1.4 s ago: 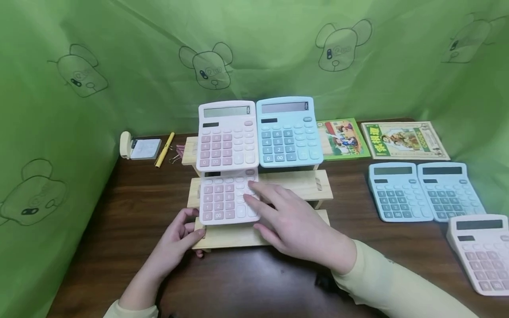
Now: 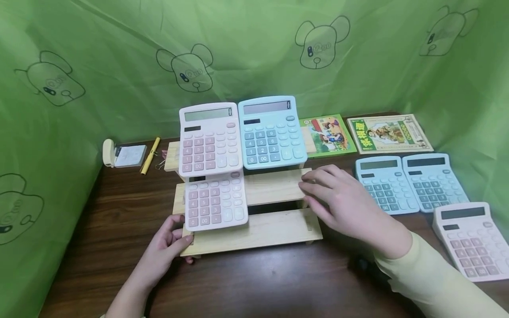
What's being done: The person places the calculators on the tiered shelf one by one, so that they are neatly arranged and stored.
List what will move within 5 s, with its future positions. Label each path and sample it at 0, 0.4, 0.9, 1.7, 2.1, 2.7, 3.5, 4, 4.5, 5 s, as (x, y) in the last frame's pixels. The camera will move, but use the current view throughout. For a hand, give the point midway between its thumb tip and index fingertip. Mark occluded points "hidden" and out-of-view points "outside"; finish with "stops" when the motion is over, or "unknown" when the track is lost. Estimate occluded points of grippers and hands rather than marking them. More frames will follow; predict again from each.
light blue calculator: (387, 185) (387, 185) (387, 185) (387, 185) (387, 184) (382, 182) (373, 185) (347, 193) (335, 195) (325, 197)
right hand: (302, 194) (305, 189) (311, 180) (357, 169) (366, 172) (355, 174) (340, 171) (318, 173) (312, 181) (304, 187)

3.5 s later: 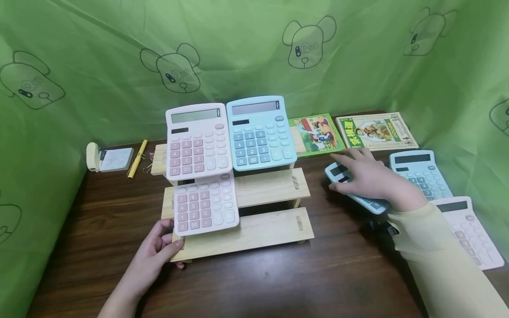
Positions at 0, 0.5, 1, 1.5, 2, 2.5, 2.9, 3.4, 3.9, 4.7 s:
light blue calculator: (362, 183) (337, 192) (325, 195) (316, 198) (310, 198) (296, 202) (276, 201) (271, 200) (268, 195) (265, 186)
right hand: (330, 170) (308, 173) (303, 181) (294, 188) (291, 199) (282, 206) (277, 222) (276, 221) (272, 216) (271, 206)

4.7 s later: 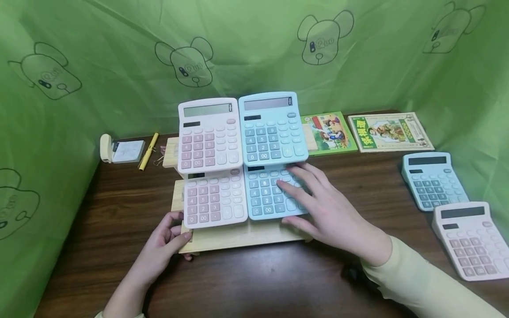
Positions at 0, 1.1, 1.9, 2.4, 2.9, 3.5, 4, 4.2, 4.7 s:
pink calculator: (474, 240) (474, 240) (474, 240) (474, 240) (474, 240) (473, 241) (463, 242) (446, 237) (384, 242)
right hand: (280, 203) (281, 204) (288, 201) (333, 199) (426, 207) (458, 224) (451, 225) (432, 227) (371, 242)

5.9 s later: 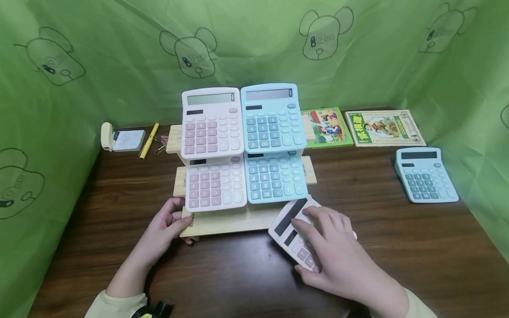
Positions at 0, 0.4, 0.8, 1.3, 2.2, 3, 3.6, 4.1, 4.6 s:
pink calculator: (309, 238) (290, 239) (281, 228) (272, 226) (243, 223) (223, 221) (221, 221) (220, 223) (218, 224)
right hand: (294, 247) (283, 258) (287, 252) (282, 251) (254, 247) (240, 250) (233, 250) stops

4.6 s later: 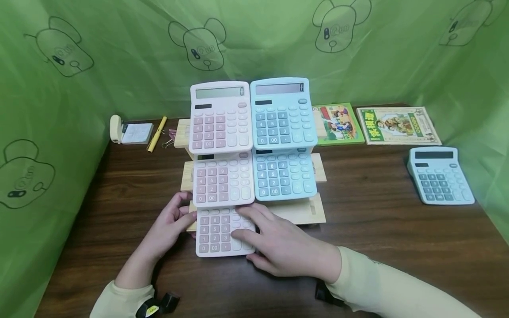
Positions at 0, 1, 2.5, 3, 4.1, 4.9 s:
right hand: (239, 248) (241, 250) (257, 249) (261, 245) (285, 215) (305, 192)

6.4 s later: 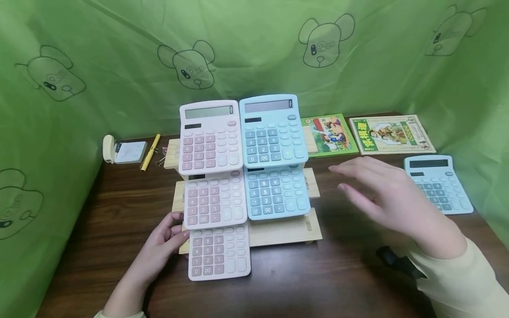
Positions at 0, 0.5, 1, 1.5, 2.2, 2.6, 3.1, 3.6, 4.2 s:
light blue calculator: (438, 185) (438, 185) (438, 185) (438, 185) (438, 185) (438, 185) (440, 184) (433, 183) (421, 183)
right hand: (338, 178) (348, 166) (354, 157) (378, 150) (407, 146) (422, 153) (420, 158) (412, 160) (399, 164)

